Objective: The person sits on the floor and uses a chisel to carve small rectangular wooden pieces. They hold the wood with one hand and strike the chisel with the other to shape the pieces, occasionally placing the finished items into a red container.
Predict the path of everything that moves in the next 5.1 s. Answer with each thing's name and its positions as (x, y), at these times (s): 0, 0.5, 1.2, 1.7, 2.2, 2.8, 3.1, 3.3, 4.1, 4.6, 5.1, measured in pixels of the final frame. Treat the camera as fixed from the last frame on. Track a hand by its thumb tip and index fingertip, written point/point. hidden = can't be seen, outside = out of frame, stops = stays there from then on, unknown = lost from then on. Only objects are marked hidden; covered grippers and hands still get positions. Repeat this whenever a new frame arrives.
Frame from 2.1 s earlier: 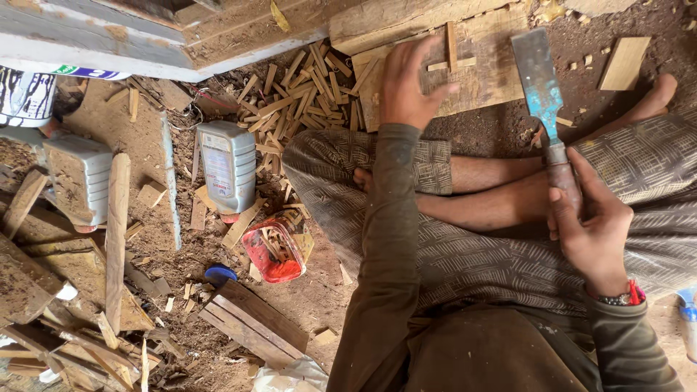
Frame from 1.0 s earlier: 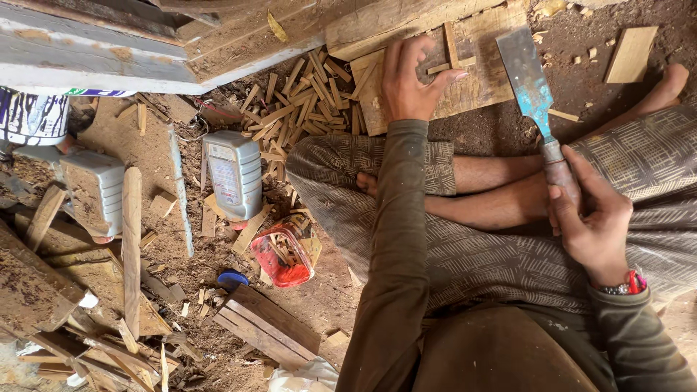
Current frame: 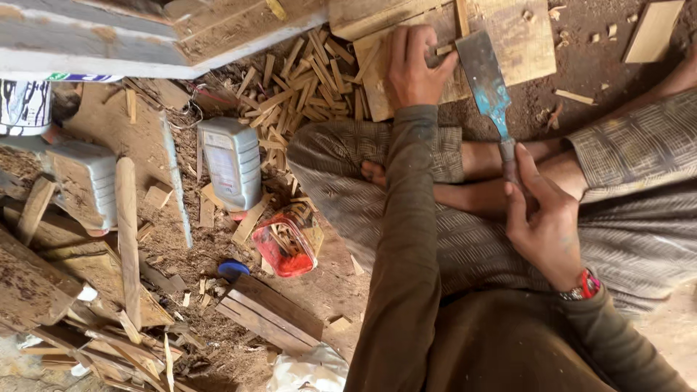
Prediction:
wide chisel with blue-painted blade and wooden handle: (500, 120) (495, 103) (498, 95) (529, 109) (540, 133) (530, 126) (529, 127) (511, 135) (495, 120) (492, 109) (485, 116)
left hand: (450, 53)/(430, 49) (449, 48)/(427, 48) (457, 48)/(434, 50) (474, 53)/(436, 53) (469, 53)/(460, 31) (463, 53)/(446, 45) (463, 54)/(435, 40) (454, 52)/(435, 40) (445, 49)/(431, 50) (441, 48)/(426, 42) (440, 49)/(425, 43)
right hand: (515, 189)/(523, 150) (510, 172)/(519, 134) (511, 166)/(521, 128) (557, 171)/(531, 133) (566, 196)/(556, 155) (559, 192)/(549, 152) (543, 198)/(547, 156) (527, 200)/(537, 160) (512, 189)/(518, 150) (508, 182)/(514, 144) (500, 174)/(507, 136)

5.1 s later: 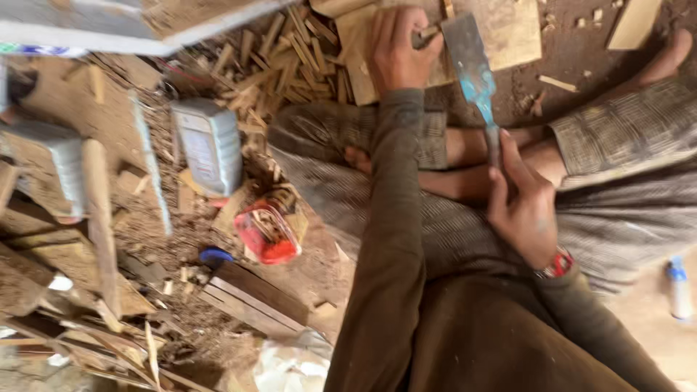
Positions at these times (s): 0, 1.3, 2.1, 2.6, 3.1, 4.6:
wide chisel with blue-painted blade and wooden handle: (486, 108) (556, 118) (529, 120) (532, 116) (516, 128) (503, 115)
small narrow brown wooden strip: (449, 9) (461, 23) (463, 17) (462, 5) stops
left hand: (439, 36)/(425, 29) (468, 52)/(457, 19) (468, 47)/(451, 25) (463, 44)/(441, 11) (452, 36)/(441, 13) (449, 37)/(436, 15)
right hand: (498, 168)/(507, 129) (576, 182)/(559, 139) (553, 182)/(545, 142) (548, 186)/(548, 144) (527, 194)/(540, 153) (521, 181)/(528, 142)

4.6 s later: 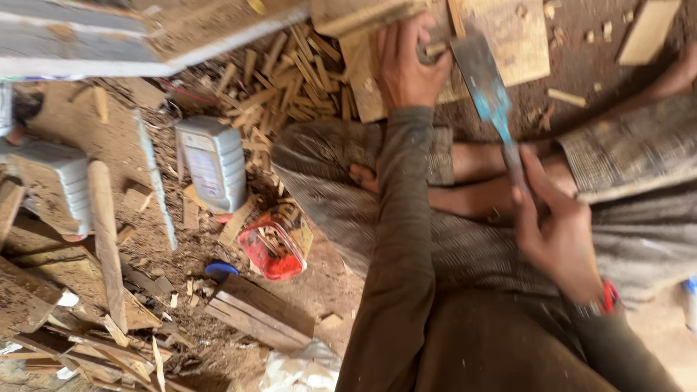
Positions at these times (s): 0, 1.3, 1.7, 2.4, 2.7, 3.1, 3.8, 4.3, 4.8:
wide chisel with blue-painted blade and wooden handle: (502, 124) (491, 119) (491, 113) (491, 92) (487, 90) (528, 94) (597, 99) (582, 97) (502, 126)
left hand: (445, 44)/(431, 24) (442, 40)/(421, 22) (436, 35)/(420, 16) (444, 39)/(425, 31) (441, 44)/(423, 34) (464, 39)/(429, 26) (461, 42)/(442, 27) (454, 53)/(425, 33) (446, 48)/(422, 30)
right hand: (522, 191)/(528, 151) (505, 178)/(512, 139) (500, 161)/(507, 122) (504, 159)/(512, 119) (504, 160)/(512, 119) (547, 165)/(545, 131) (588, 180)/(602, 121) (580, 176)/(590, 124) (516, 196)/(525, 152)

